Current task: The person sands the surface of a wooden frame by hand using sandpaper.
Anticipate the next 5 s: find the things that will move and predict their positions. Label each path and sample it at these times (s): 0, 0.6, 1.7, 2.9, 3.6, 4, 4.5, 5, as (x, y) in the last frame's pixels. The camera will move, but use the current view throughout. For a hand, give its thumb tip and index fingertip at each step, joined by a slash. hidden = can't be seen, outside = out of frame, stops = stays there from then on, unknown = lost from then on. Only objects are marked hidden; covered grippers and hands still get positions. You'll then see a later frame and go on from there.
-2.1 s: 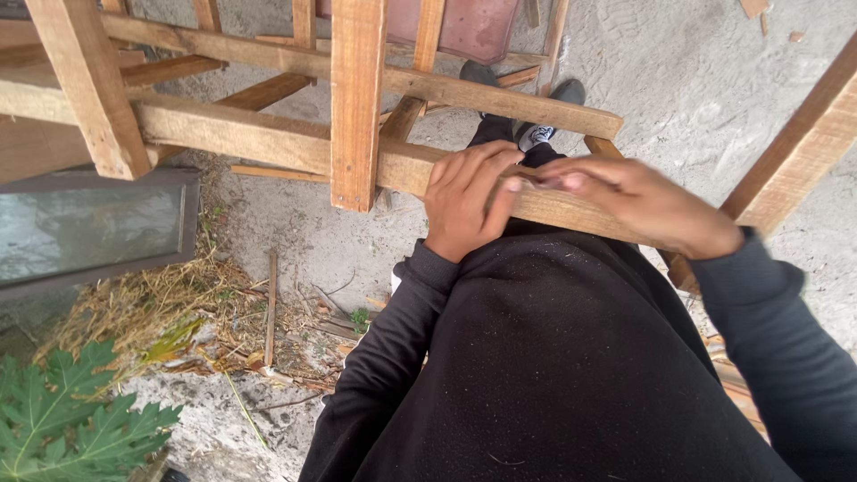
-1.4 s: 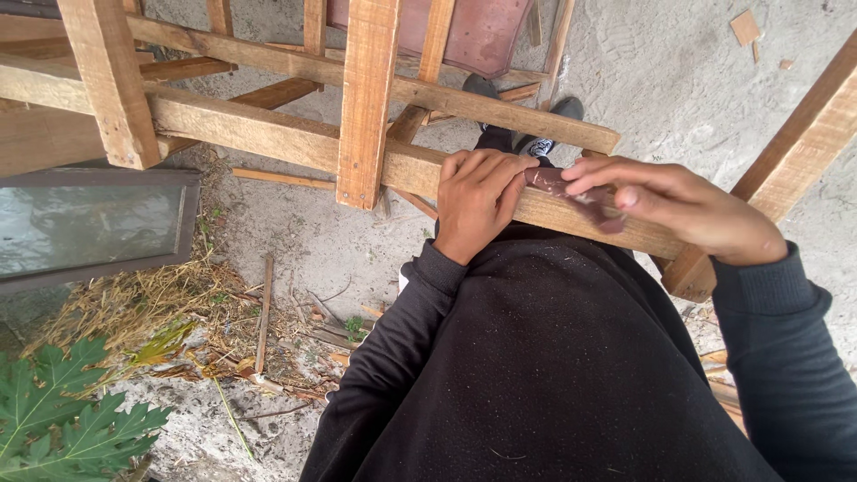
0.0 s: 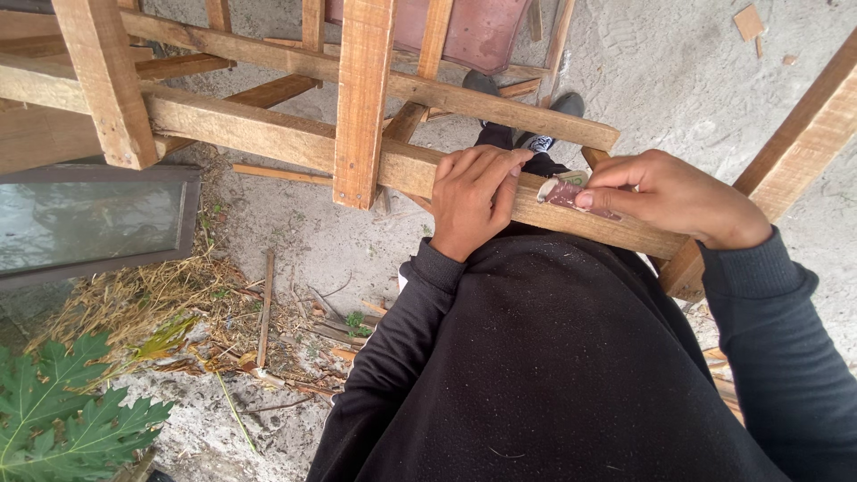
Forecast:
piece of dark red sandpaper: (573, 195) (600, 182) (598, 186) hidden (588, 199) (567, 186) (496, 174) (431, 157)
left hand: (513, 168)/(526, 153) (513, 167)/(528, 152) (508, 174)/(527, 156) (508, 179)/(524, 163) (509, 201)/(514, 183) (450, 190)/(458, 172) (407, 182)/(421, 163) (385, 166)/(409, 143)
right hand: (584, 205)/(586, 215) (610, 180)/(599, 154) (585, 179)/(589, 142) (567, 198)/(558, 188) (599, 214)/(585, 204) (562, 196)/(558, 185) (491, 186)/(501, 174) (442, 177)/(448, 167)

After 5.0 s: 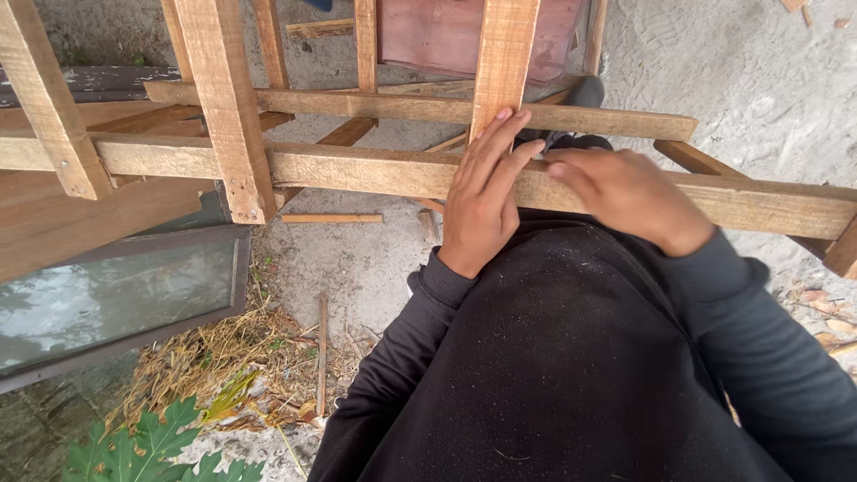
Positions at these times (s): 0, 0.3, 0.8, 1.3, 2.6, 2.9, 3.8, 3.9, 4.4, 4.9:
piece of dark red sandpaper: (541, 158) hidden hidden hidden (767, 169) (738, 159) hidden hidden hidden hidden
left hand: (508, 172)/(542, 142) (502, 171)/(533, 142) (510, 166)/(541, 142) (509, 171)/(537, 148) (651, 183)/(638, 148) (666, 179)/(643, 148) (566, 147)/(565, 138) (558, 142)/(557, 132) (592, 156)/(592, 142) (591, 162)/(592, 145)
right hand: (563, 175)/(554, 167) (589, 174)/(573, 160) (544, 181)/(527, 167) (531, 181)/(517, 166) (784, 161)/(786, 194) (761, 156)/(746, 174) (663, 162)/(664, 180) (696, 158)/(694, 179) (665, 154)/(671, 177) (645, 156)/(647, 178)

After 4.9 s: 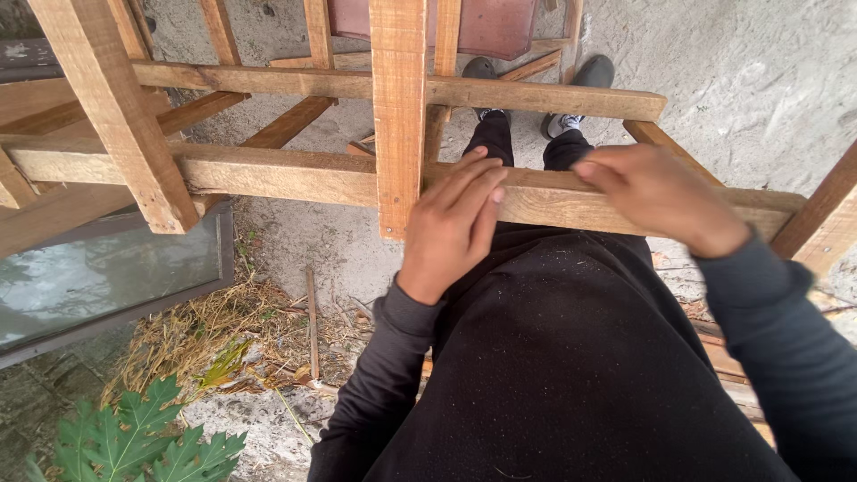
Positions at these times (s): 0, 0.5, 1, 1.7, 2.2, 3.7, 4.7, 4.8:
piece of dark red sandpaper: hidden hidden (520, 172) (625, 174) hidden (533, 183) hidden hidden
left hand: (501, 191)/(504, 172) (518, 194)/(515, 147) (511, 187)/(515, 143) (518, 189)/(522, 152) (518, 187)/(522, 152) (470, 217)/(473, 198) (381, 183)/(390, 154) (384, 185)/(395, 150)
right hand: (576, 170)/(583, 189) (541, 174)/(545, 187) (534, 179)/(540, 191) (618, 172)/(613, 179) (638, 172)/(630, 176) (545, 189)/(537, 181) (420, 197)/(423, 191) (418, 206)/(416, 197)

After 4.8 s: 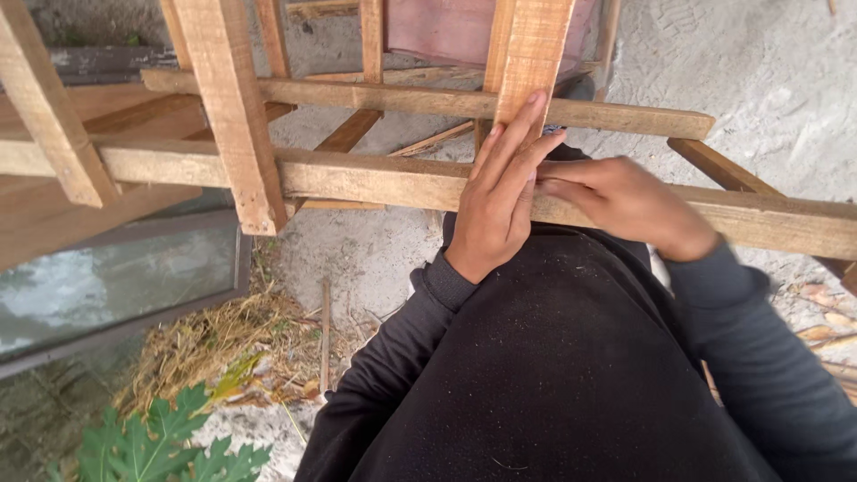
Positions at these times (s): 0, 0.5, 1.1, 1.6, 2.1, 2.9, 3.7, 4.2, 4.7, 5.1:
piece of dark red sandpaper: hidden (573, 168) (575, 194) (543, 204) (489, 184) (422, 158) (360, 141) (413, 162) (413, 153) (459, 167)
left hand: (541, 163)/(567, 126) (551, 166)/(563, 126) (413, 206)/(413, 179) (387, 221)/(396, 192) (310, 192)/(320, 179) (312, 160)/(325, 152) (306, 152)/(320, 145) (315, 159)/(325, 145) (310, 166)/(320, 149) (304, 168)/(317, 156)
right hand: (550, 191)/(538, 184) (607, 194)/(586, 174) (578, 193)/(574, 184) (555, 204)/(556, 192) (422, 197)/(433, 191) (418, 163)/(430, 170) (360, 148)/(358, 144) (422, 176)/(423, 174) (407, 152)/(422, 168) (465, 168)/(486, 181)

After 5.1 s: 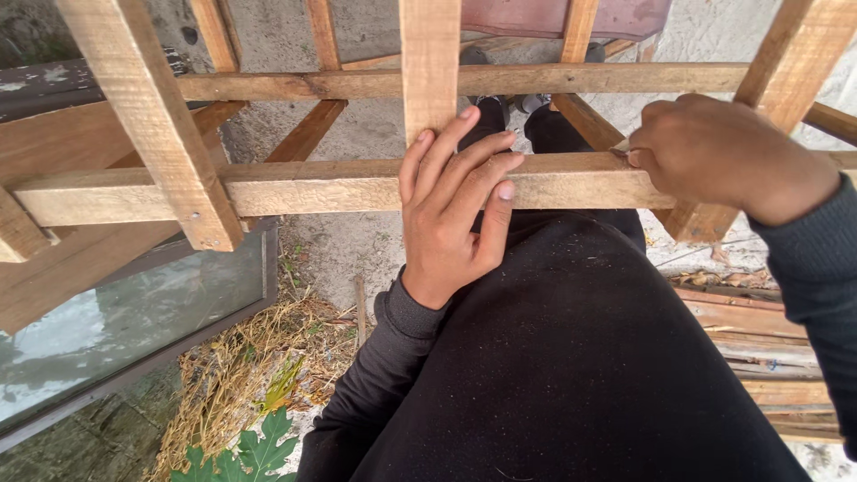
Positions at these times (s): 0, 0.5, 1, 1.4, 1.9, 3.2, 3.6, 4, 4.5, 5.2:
piece of dark red sandpaper: (621, 151) (613, 153) (606, 154) (628, 153) (604, 167) (575, 187) (569, 187) (565, 182) (598, 169) (587, 174)
left hand: (508, 179)/(518, 160) (503, 182)/(515, 157) (504, 184)/(513, 162) (503, 185)/(514, 160) (504, 181)/(516, 157) (523, 205)/(534, 178) (525, 202)/(534, 173) (526, 199)/(535, 170) (529, 204)/(538, 178) (525, 207)/(534, 183)
right hand: (638, 152)/(657, 165) (625, 142)/(634, 155) (620, 152)/(617, 156) (641, 151)/(642, 142) (635, 169)/(629, 149) (577, 217)/(576, 195) (578, 209)/(568, 175) (575, 204)/(570, 205) (602, 180)/(599, 189) (583, 191)/(580, 191)

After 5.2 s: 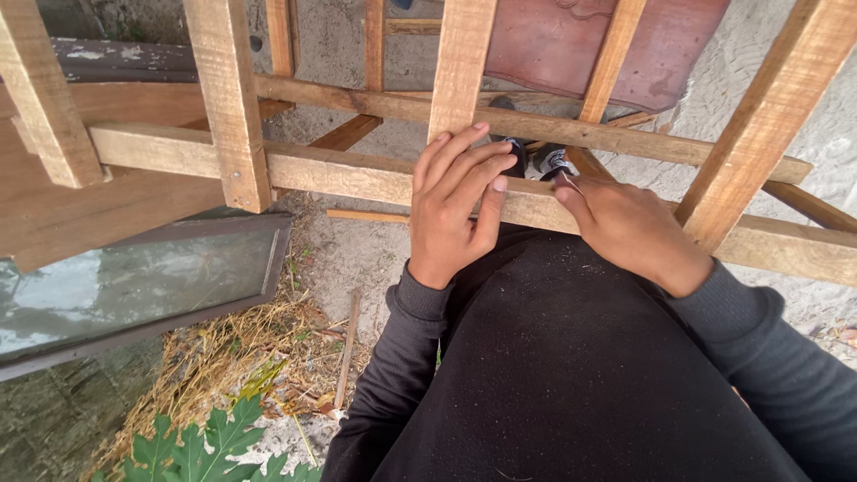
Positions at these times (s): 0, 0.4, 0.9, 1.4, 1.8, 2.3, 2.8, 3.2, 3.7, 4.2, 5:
piece of dark red sandpaper: (565, 179) (582, 187) (588, 199) (590, 181) (610, 188) (554, 172) (578, 179) (598, 184) (532, 180) (501, 169) (553, 181)
left hand: (500, 175)/(512, 159) (511, 182)/(515, 163) (518, 185)/(522, 166) (540, 207)/(544, 185) (546, 212)/(543, 188) (527, 205)/(520, 190) (482, 196)/(494, 182) (483, 191)/(494, 181) (482, 188)/(496, 175) (462, 178)/(484, 157) (459, 185)/(489, 155)
right hand: (558, 189)/(558, 197) (574, 204)/(586, 217) (583, 210)/(589, 216) (589, 188)/(592, 198) (601, 194)/(610, 221) (563, 181)/(565, 209) (569, 179)/(574, 203) (578, 197)/(578, 195) (533, 194)/(541, 198) (507, 181)/(521, 207) (535, 218)/(550, 184)

